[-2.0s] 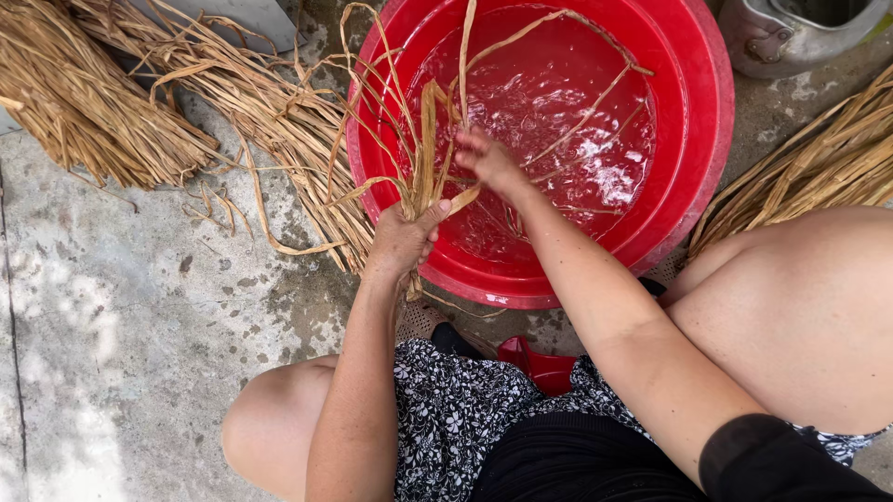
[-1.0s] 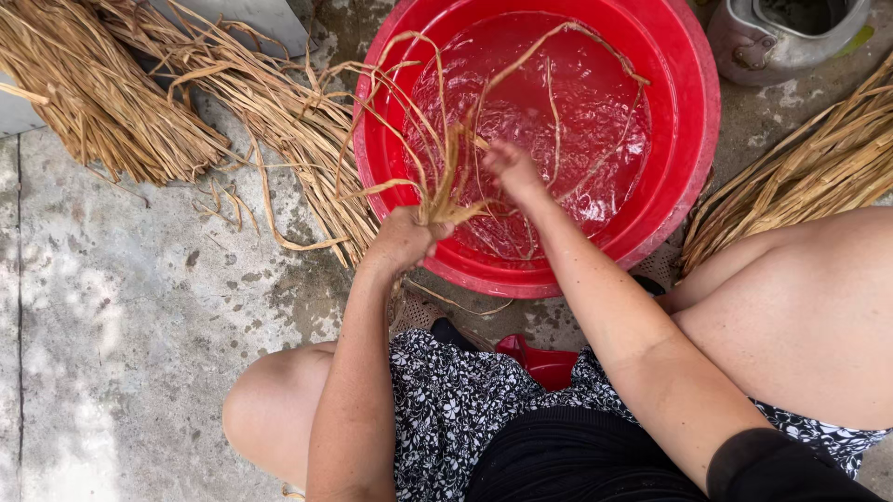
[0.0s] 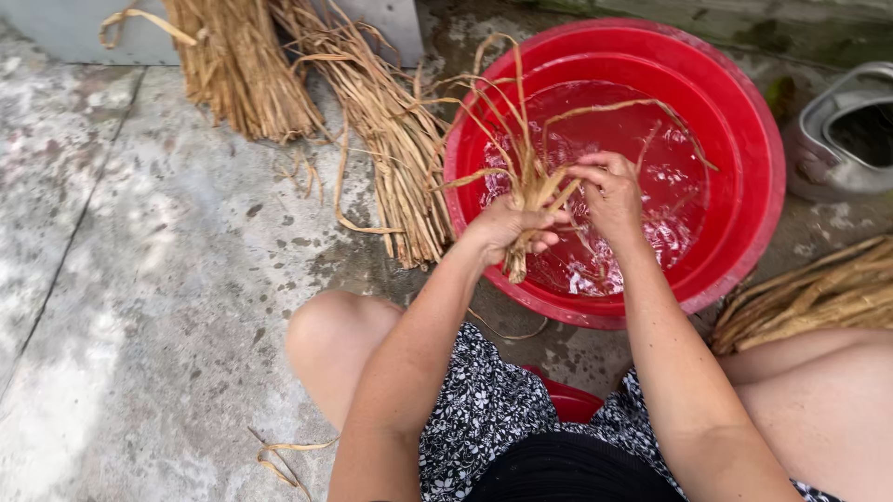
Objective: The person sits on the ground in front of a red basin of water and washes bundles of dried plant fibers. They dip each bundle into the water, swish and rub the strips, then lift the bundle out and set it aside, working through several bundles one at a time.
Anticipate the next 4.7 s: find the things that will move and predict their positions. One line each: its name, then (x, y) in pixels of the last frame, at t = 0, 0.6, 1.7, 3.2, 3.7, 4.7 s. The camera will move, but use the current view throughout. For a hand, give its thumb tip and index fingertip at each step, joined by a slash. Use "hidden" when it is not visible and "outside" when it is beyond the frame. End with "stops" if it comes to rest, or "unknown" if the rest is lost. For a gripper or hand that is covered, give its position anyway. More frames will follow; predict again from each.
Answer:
bundle of dried plant fibers: (532, 188) (554, 186) (575, 207) (501, 147) (583, 189) (543, 149)
left hand: (554, 213)/(560, 193) (592, 241)/(584, 256) (563, 298)/(548, 301) (444, 221)/(445, 233) (573, 298)/(568, 297) (533, 188)/(541, 211)
right hand: (590, 177)/(574, 171) (552, 184)/(543, 190) (554, 203)/(547, 204) (685, 184)/(649, 199) (570, 194)/(563, 192) (543, 193)/(540, 184)

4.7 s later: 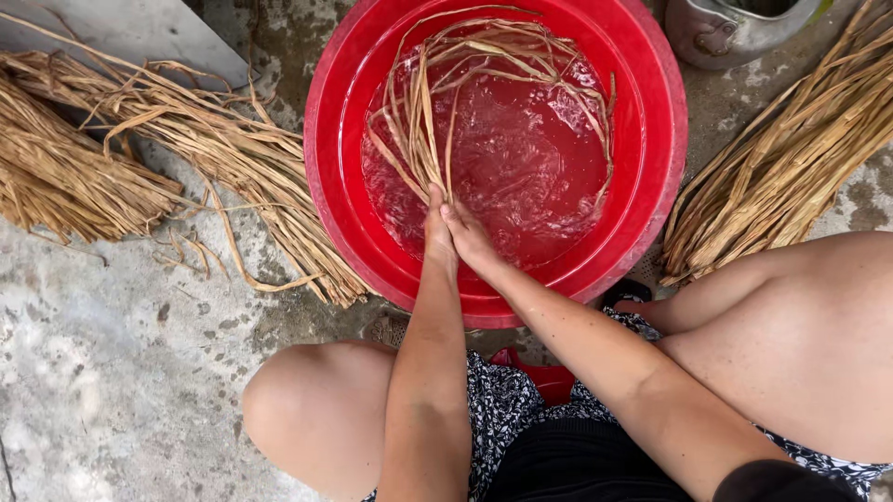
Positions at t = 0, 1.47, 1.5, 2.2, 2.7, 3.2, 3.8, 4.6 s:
bundle of dried plant fibers: (423, 132) (416, 124) (416, 124) (450, 110) (429, 135) (427, 140) (414, 140) (414, 152)
left hand: (432, 177)/(454, 188) (457, 186)/(460, 199) (454, 183)/(457, 203) (470, 192)/(466, 201) (454, 184)/(466, 183) (470, 168)/(491, 161) (437, 167)/(476, 170) (463, 183)/(483, 195)
right hand: (440, 190)/(435, 175) (486, 186)/(486, 199) (491, 184)/(491, 200) (525, 174)/(523, 167) (492, 187)/(508, 176) (475, 169)/(481, 153) (448, 187)/(443, 175) (476, 232)/(476, 228)

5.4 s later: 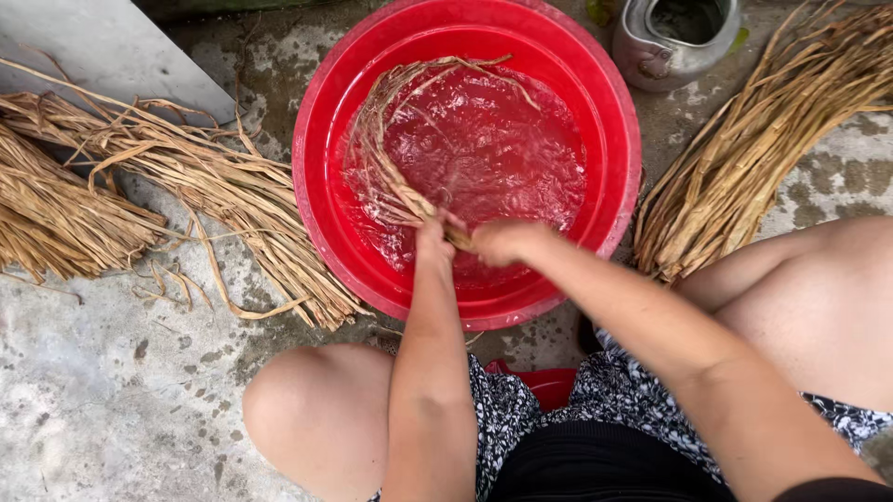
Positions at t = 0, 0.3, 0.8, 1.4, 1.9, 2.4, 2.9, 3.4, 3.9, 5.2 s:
bundle of dried plant fibers: (391, 174) (495, 168) (655, 160) (859, 150) (772, 167) hidden hidden hidden hidden hidden
left hand: (442, 197)/(445, 194) (403, 177)/(403, 177) (399, 178)/(412, 181) (381, 201)/(384, 193) (367, 187)/(364, 174) (153, 387)/(105, 383) outside (268, 499)/outside (241, 399)/(244, 389) (349, 190)/(329, 157)
right hand: (483, 254)/(494, 257) (603, 156)/(585, 160) unknown

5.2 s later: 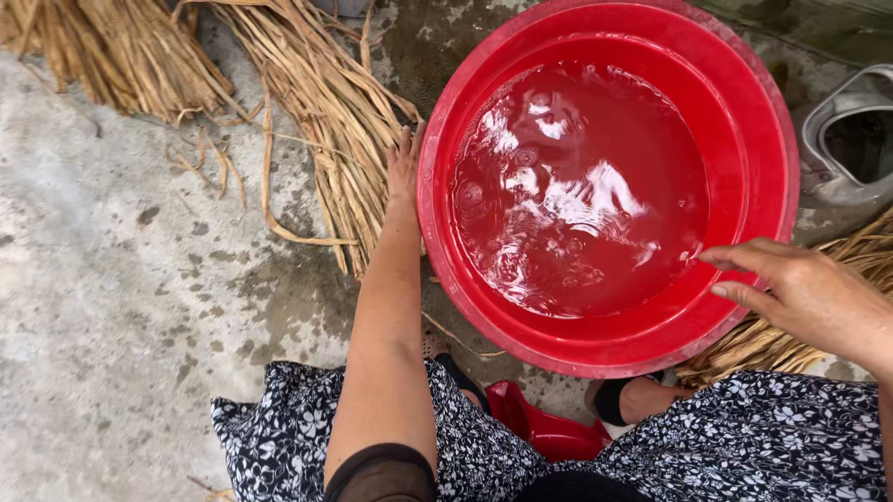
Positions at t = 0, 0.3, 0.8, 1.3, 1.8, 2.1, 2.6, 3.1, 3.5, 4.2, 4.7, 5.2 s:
bundle of dried plant fibers: hidden hidden hidden hidden (340, 176) (322, 187) (279, 148) (299, 164) (445, 154) (599, 149) (867, 172) (596, 158)
left hand: (441, 151)/(438, 108) (409, 186)/(429, 135) (367, 217)/(358, 202) (360, 200)/(328, 218) (371, 215)/(357, 214) (366, 221)/(331, 219) (310, 209)/(273, 206) (348, 197)/(344, 185) (533, 257)/(511, 222) (434, 220)/(409, 192) (481, 173)/(484, 143) (501, 217)/(459, 199)
right hand: (712, 293)/(704, 252) (710, 289)/(702, 250) (696, 286)/(687, 244) (698, 294)/(688, 253) (690, 291)/(679, 248) (676, 264)/(668, 229) (669, 251)/(661, 217) (613, 255)/(599, 226) (510, 246)/(498, 217) (606, 232)/(607, 208) (829, 193)/(842, 168) (649, 197)/(681, 191)

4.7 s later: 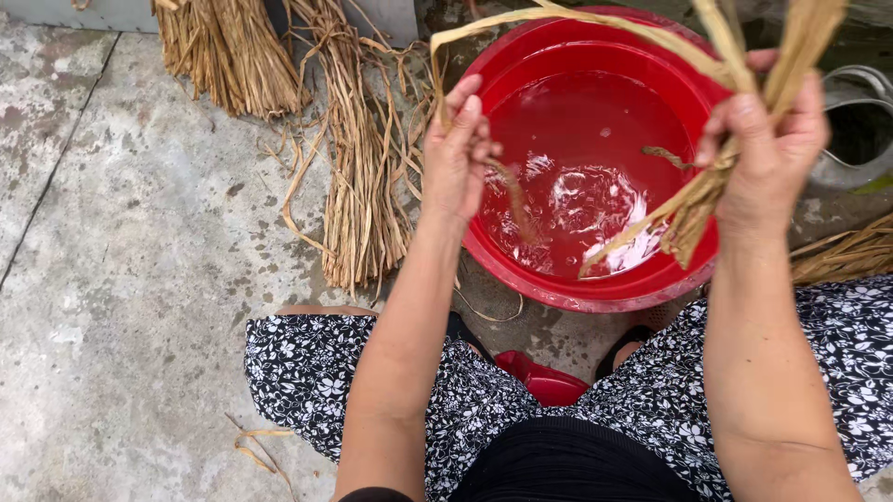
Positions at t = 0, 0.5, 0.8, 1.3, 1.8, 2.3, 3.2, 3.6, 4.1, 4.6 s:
bundle of dried plant fibers: (774, 91) (598, 150) (567, 143) (594, 140) (535, 172) (540, 222) (530, 120) (561, 66) (510, 117) (527, 147)
left hand: (479, 109)/(484, 94) (511, 191)/(479, 184) (527, 193)/(494, 193) (527, 190)/(504, 182) (557, 206)/(507, 158) (532, 257)/(524, 249) (527, 123)/(521, 85) (560, 100)/(550, 34) (520, 192)/(508, 174) (491, 208)/(491, 186)
right hand: (730, 94)/(741, 78) (644, 180)/(678, 180) (539, 219)/(560, 189) (598, 215)/(604, 214) (542, 286)/(531, 280) (564, 205)/(567, 189) (610, 175)/(608, 165) (655, 161)/(646, 152) (533, 209)/(542, 187) (562, 202)/(564, 201)

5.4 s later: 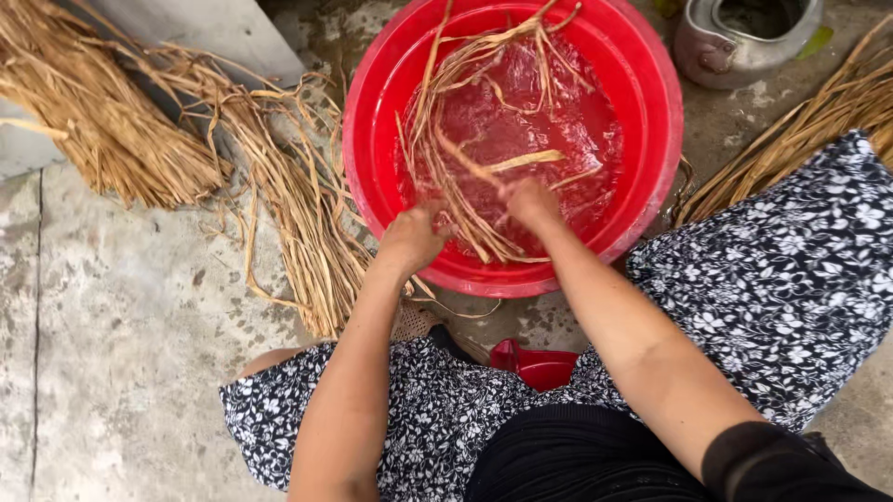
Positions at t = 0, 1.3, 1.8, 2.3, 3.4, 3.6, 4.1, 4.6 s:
few thin fiber strips: (467, 160) (472, 162) (443, 180) (369, 105) (452, 157) (520, 174) (391, 153) (364, 113)
left hand: (452, 227)/(443, 202) (433, 222)/(438, 209) (341, 198)/(361, 218) (375, 180)/(385, 166) (465, 230)/(461, 238) (454, 242)/(467, 234) (228, 203)/(247, 186) (365, 180)/(366, 172)
right hand: (498, 193)/(503, 199) (508, 140)/(477, 163) (593, 143)/(579, 150) (467, 231)/(468, 229) (462, 194)/(461, 207) (532, 170)/(522, 174) (614, 132)/(606, 124) (457, 231)/(463, 230)

